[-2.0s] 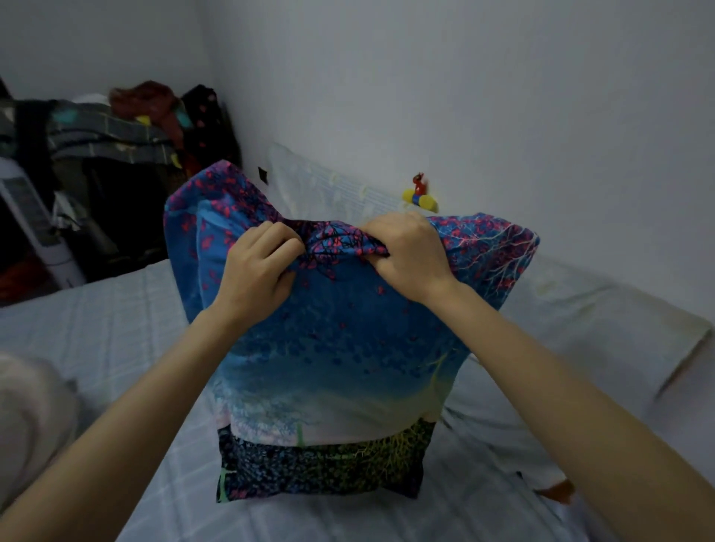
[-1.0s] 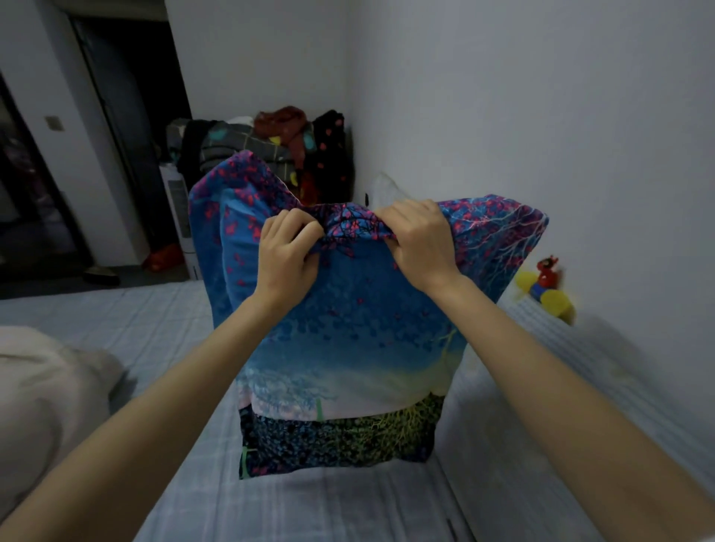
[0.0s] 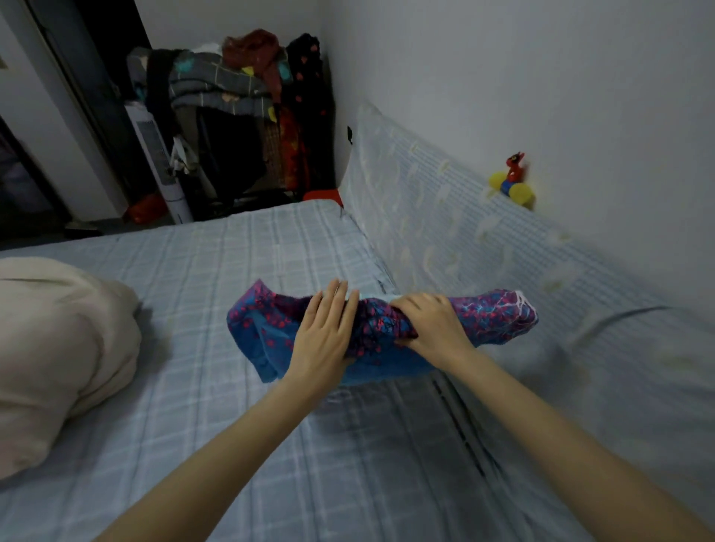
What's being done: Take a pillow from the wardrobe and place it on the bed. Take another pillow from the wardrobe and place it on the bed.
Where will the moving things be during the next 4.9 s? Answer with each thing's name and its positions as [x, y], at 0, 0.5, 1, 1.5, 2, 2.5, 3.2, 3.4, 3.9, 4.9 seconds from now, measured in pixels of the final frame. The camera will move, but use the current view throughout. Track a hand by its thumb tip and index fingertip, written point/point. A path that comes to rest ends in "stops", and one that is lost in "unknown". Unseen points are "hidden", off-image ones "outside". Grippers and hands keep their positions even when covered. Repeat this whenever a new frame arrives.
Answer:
blue and pink tree-print pillow: [374, 341] [376, 422] [384, 462] [393, 463] [391, 446] [382, 432] [390, 400] [371, 403] stops
left hand: [355, 352]/[349, 289] [368, 523]/[369, 451] outside outside/[403, 502] [337, 424]/[327, 412] [307, 443]/[307, 454] [339, 408]/[319, 398] [358, 411]/[331, 395] [364, 443]/[333, 433] outside
right hand: [394, 342]/[391, 305] [447, 513]/[417, 476] outside [439, 533]/[433, 507] [429, 410]/[440, 388] [420, 385]/[423, 378] [425, 363]/[432, 338] [408, 400]/[409, 373] [408, 429]/[414, 397] outside

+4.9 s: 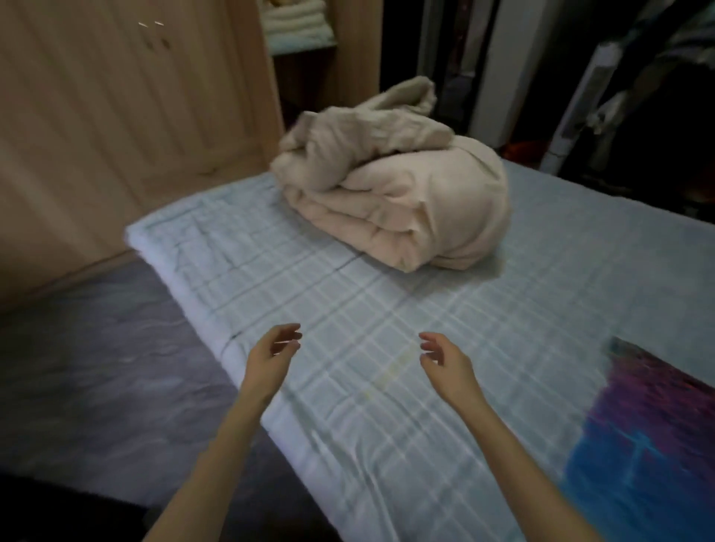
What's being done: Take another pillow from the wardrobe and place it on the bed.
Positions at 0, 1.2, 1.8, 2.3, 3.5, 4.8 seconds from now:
left hand: [296, 347]/[303, 329] outside outside outside [86, 75]/[87, 70] [266, 56]/[268, 52]
right hand: [423, 356]/[418, 337] [106, 190]/[91, 174] [36, 147]/[24, 139] [34, 121]/[23, 113] [108, 84]/[106, 77] [277, 62]/[276, 56]

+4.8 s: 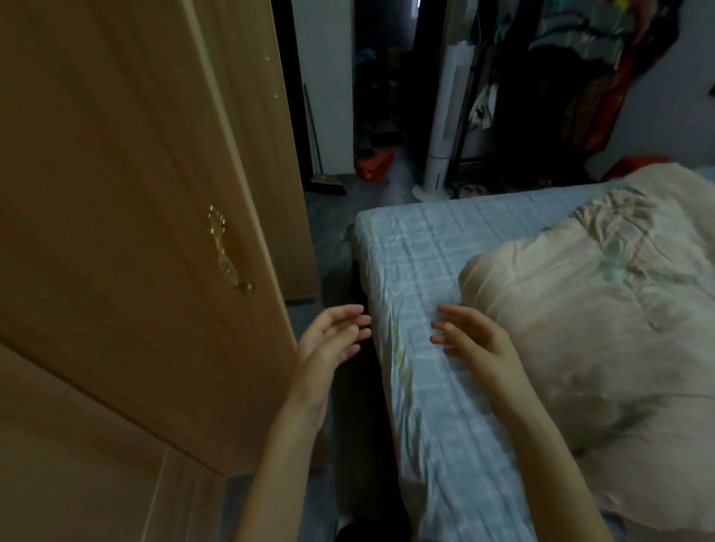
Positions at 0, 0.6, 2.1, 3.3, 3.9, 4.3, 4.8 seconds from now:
left hand: [355, 325]/[365, 308] [323, 226]/[326, 211] [219, 209]/[221, 198] [159, 232]/[152, 228] [162, 300]/[160, 293] [157, 322]/[158, 317] [148, 338]/[139, 340]
right hand: [441, 323]/[433, 309] [387, 227]/[382, 216] [263, 184]/[254, 182] [176, 212]/[164, 215] [187, 280]/[176, 278] [182, 304]/[170, 297] [168, 336]/[151, 333]

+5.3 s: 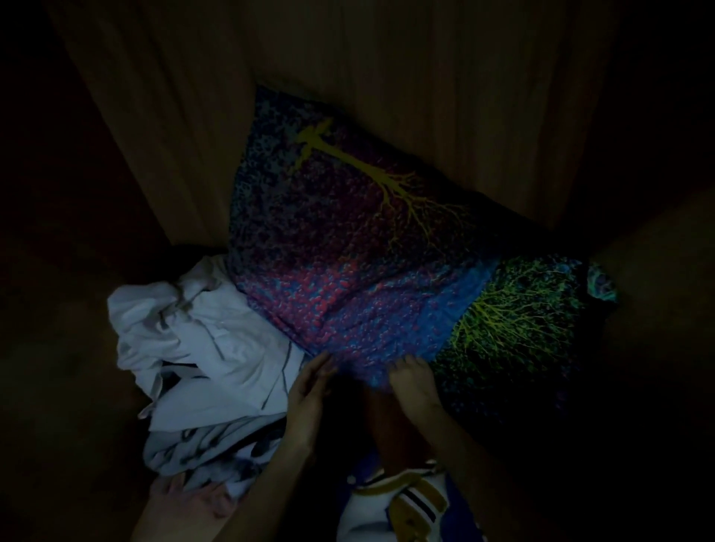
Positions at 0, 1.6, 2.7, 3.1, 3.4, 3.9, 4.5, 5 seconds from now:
left hand: [327, 371]/[330, 353] outside/[2, 183] unknown
right hand: [393, 398]/[394, 378] [110, 306]/[72, 405] unknown

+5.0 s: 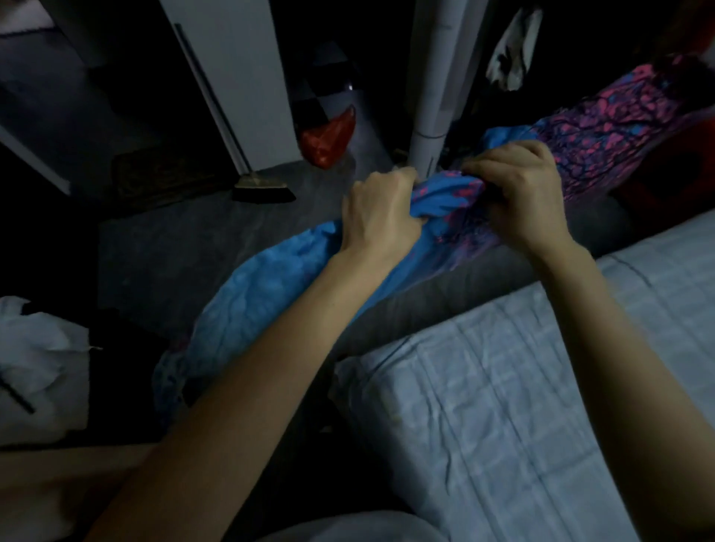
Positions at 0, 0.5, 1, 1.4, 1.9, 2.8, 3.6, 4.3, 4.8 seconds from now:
purple speckled pillow with yellow trees: [441, 224] [469, 242] [471, 187] [444, 136] [446, 110] [580, 96] outside outside outside
left hand: [428, 204]/[417, 186] [464, 206]/[469, 188] [458, 163]/[464, 147] [436, 122]/[442, 114] [434, 99]/[447, 92] [577, 85]/[584, 78] outside outside outside
right hand: [481, 185]/[460, 166] [523, 217]/[506, 188] [508, 170]/[500, 147] [474, 132]/[469, 116] [475, 110]/[471, 95] [618, 99]/[614, 82] outside outside outside

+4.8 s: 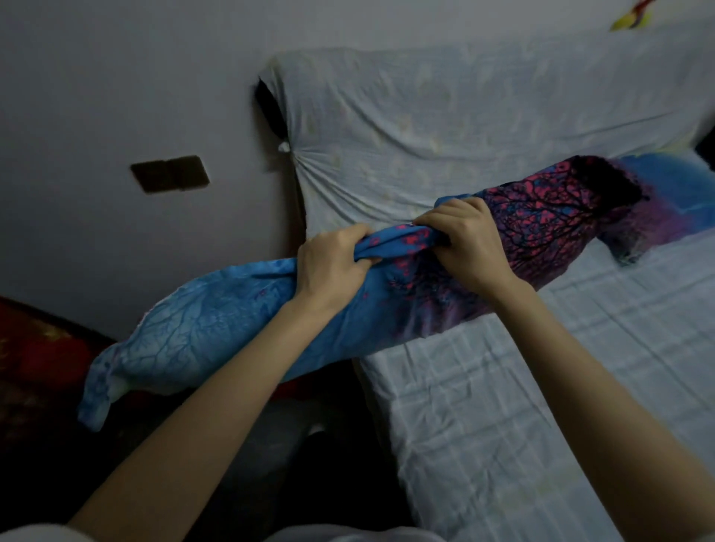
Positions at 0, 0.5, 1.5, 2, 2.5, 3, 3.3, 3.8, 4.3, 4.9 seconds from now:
purple speckled pillow with yellow trees: [385, 285] [424, 183] [500, 134] [477, 198] [482, 246] [476, 256] [476, 262] [487, 234] [508, 233] [505, 244]
left hand: [375, 253]/[374, 238] [425, 153]/[427, 145] [497, 114]/[505, 108] [527, 199]/[534, 194] [519, 273]/[533, 262] [460, 228]/[457, 217] [457, 238]/[444, 230] [467, 206]/[463, 198] [492, 210]/[492, 191] [486, 232]/[489, 209]
right hand: [438, 238]/[418, 221] [473, 151]/[462, 137] [534, 110]/[527, 109] [546, 200]/[547, 199] [532, 277]/[537, 277] [499, 279]/[542, 292] [498, 280]/[526, 301] [522, 264]/[536, 266] [537, 247]/[572, 260] [517, 261]/[553, 271]

